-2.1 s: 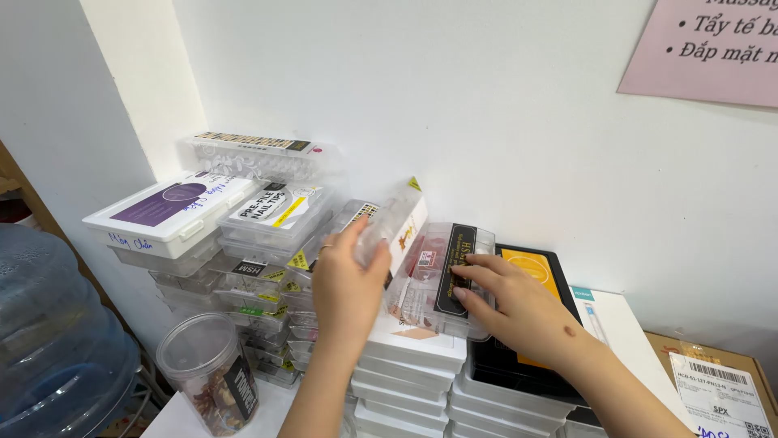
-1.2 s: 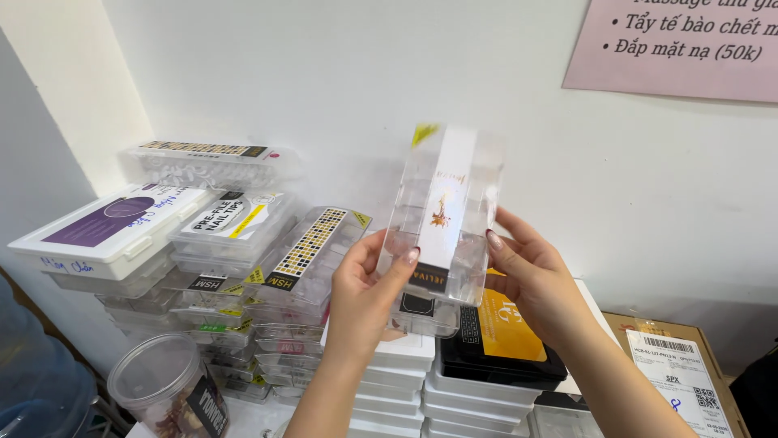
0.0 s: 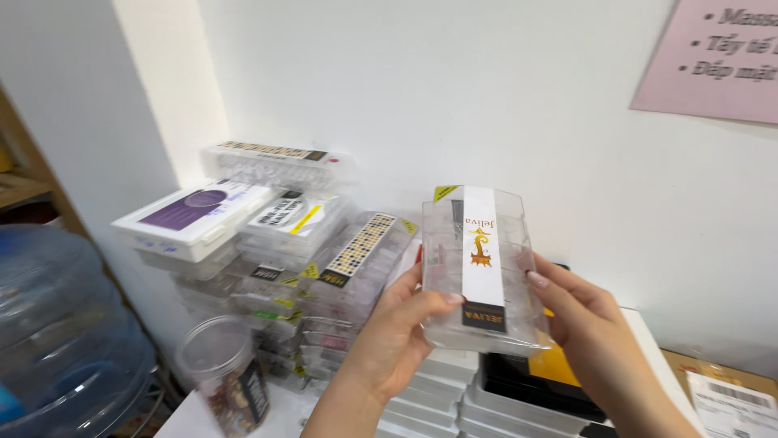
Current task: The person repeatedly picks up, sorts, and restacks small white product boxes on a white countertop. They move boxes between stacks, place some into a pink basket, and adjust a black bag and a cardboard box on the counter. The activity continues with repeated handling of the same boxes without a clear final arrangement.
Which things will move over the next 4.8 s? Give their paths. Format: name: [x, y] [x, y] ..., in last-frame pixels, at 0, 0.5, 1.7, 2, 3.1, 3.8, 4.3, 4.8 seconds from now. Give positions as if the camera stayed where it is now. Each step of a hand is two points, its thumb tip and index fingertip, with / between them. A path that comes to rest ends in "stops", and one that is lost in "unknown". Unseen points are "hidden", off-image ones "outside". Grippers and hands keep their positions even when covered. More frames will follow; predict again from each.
clear Jeliva nail tip box: [481, 265] [210, 377] outside outside hidden hidden hidden hidden
clear nail tip box with black label: [484, 341] outside outside outside hidden hidden hidden hidden
black box with yellow label: [541, 359] [541, 359] [541, 359] [541, 359] [541, 359] [532, 343] [631, 367] [671, 403]
left hand: [444, 305]/[456, 263] outside/[167, 382] outside outside [352, 329]/[339, 286] [518, 419]/[504, 352] outside/[588, 374] outside/[592, 385]
right hand: [539, 285]/[518, 264] [303, 354]/[281, 304] outside outside [387, 293]/[379, 264] [575, 359]/[568, 376] [665, 386]/[633, 382] [704, 425]/[676, 406]

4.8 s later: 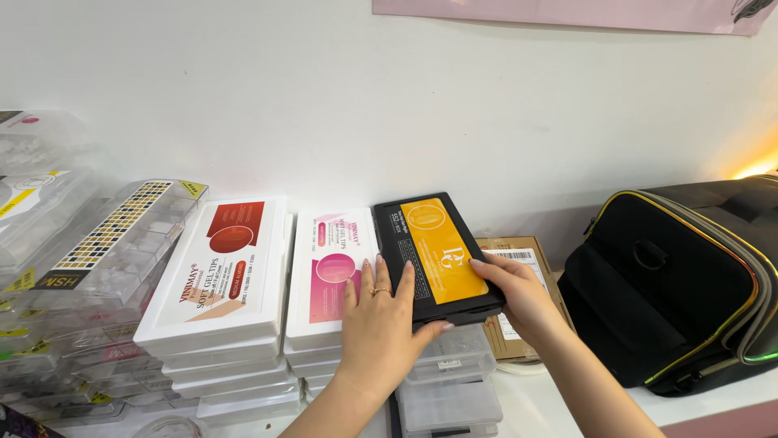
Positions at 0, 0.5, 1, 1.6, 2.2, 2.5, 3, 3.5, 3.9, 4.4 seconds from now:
black box with yellow label: [435, 255] [384, 279] stops
white box with pink label: [333, 270] [333, 270] [321, 268] [335, 256] [436, 245] [447, 249] [451, 315] stops
white box with purple label: hidden hidden hidden [336, 273] [336, 273] [336, 273] [336, 273] [331, 280] [316, 267] [354, 250]
left hand: [452, 324]/[406, 269] [362, 351]/[341, 284] [354, 330]/[334, 284] [327, 325]/[322, 252] [439, 316]/[437, 251] [446, 336]/[436, 262] [317, 365]/[308, 307] [315, 378]/[298, 297] [295, 319]/[287, 253] [347, 294]/[342, 245]
right hand: [479, 264]/[467, 259] [395, 326]/[389, 277] [379, 322]/[337, 270] [384, 288]/[356, 252] [480, 288]/[468, 251] [490, 345]/[475, 266] [351, 368]/[330, 302] [344, 354]/[317, 285] [326, 302]/[302, 261] [385, 283]/[375, 242]

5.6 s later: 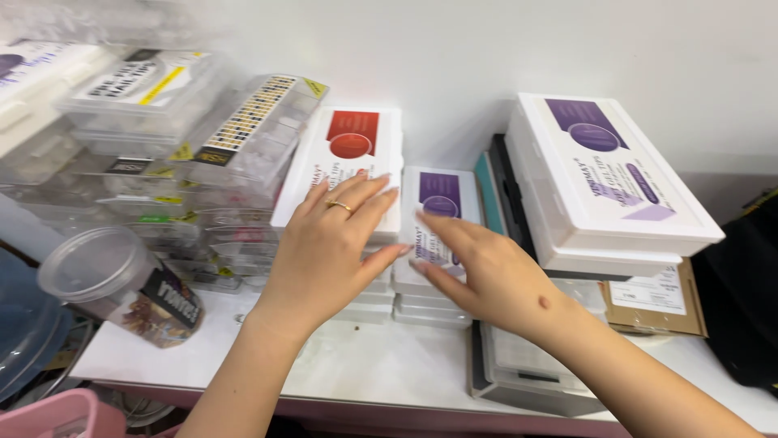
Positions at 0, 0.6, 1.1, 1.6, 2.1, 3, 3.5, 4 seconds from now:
white box with red label: [343, 168] [346, 186] [338, 188] [338, 188] [338, 188] hidden hidden hidden
cardboard box with shipping label: [654, 298] [654, 298] [654, 298] [654, 298] [676, 266] outside outside outside
left hand: [402, 248]/[391, 194] [347, 266]/[341, 218] [489, 281]/[482, 213] [558, 236]/[533, 177] [553, 221]/[544, 171] outside outside outside
right hand: [422, 268]/[422, 214] [394, 209]/[378, 225] [623, 178]/[632, 114] [679, 296]/[692, 313] [695, 300]/[676, 313] outside outside outside

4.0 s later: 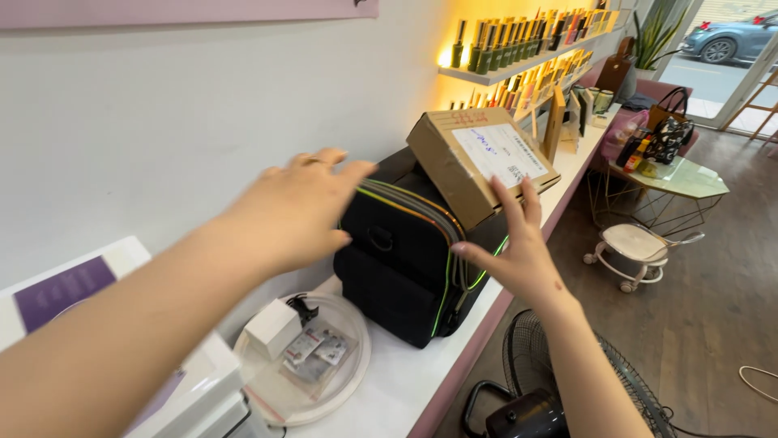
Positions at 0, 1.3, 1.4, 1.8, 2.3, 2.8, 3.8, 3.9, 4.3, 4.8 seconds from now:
cardboard box with shipping label: [484, 161] [462, 124] [463, 125] [457, 128] [434, 124] [434, 124] [434, 124] [437, 120] [448, 103] [458, 101]
black bag with iridescent trim: [413, 255] [453, 227] [455, 227] [448, 227] stops
white plate holding small items: [304, 359] [304, 359] [304, 359] [304, 359] [329, 359] [349, 348] [407, 167] [454, 125] [573, 123] [624, 142]
left hand: [336, 237]/[365, 162] [410, 181]/[436, 139] [410, 179]/[435, 137] [385, 205]/[429, 131] [332, 188]/[372, 143] [294, 232]/[295, 199] [323, 66]/[306, 65] [305, 17]/[305, 40] [479, 136]/[448, 123] [443, 144]/[430, 116]
right hand: [453, 251]/[492, 176] [413, 280]/[468, 250] [413, 280]/[468, 249] [409, 304]/[435, 289] [379, 334]/[385, 329] [407, 332]/[412, 330] [500, 148]/[502, 145] [556, 115]/[552, 114] [669, 119]/[674, 118] [730, 143]/[731, 142]

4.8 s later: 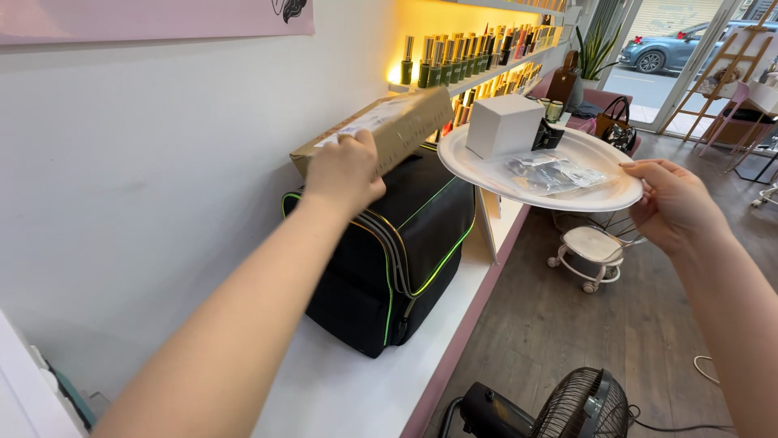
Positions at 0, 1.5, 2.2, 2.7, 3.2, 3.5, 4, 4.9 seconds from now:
white box with purple label: outside outside outside outside outside outside outside [60, 363]
cardboard box with shipping label: [374, 134] [341, 114] outside stops
white plate holding small items: [540, 168] [379, 158] [79, 291] stops
left hand: [369, 174]/[353, 147] [344, 171]/[321, 117] outside unknown
right hand: [634, 165]/[635, 164] [425, 131]/[441, 144] outside unknown

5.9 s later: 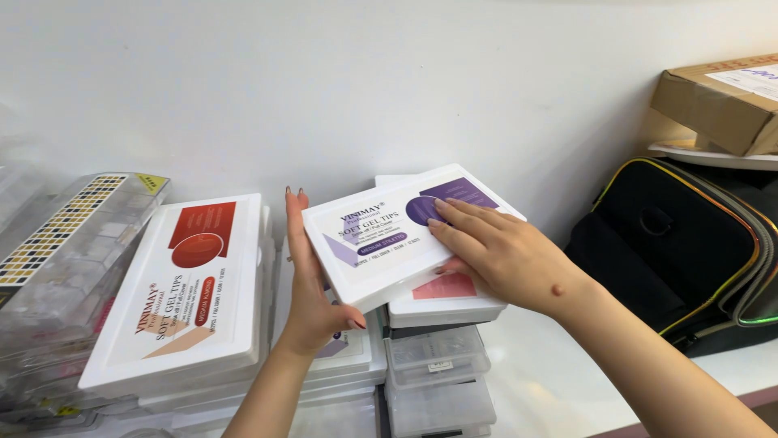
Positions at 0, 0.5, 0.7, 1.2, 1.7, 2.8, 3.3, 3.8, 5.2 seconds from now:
white box with purple label: [407, 231] [412, 236] [415, 235] [412, 222] [606, 218] [545, 314] [546, 312] [557, 304] [332, 326]
left hand: [375, 335]/[291, 196] [382, 315]/[292, 192] [384, 327]/[295, 198] [404, 294]/[338, 223] [570, 240]/[577, 243] [409, 296]/[384, 254] [380, 365]/[387, 335] [379, 375]/[386, 352] [330, 434]/[279, 406]
right hand: [444, 268]/[434, 225] [444, 175]/[441, 167] [438, 156]/[430, 162] [461, 242]/[436, 199] [662, 238]/[736, 171] [568, 304]/[571, 294] [518, 333]/[536, 295] [551, 319]/[564, 288] [541, 276]/[531, 249]

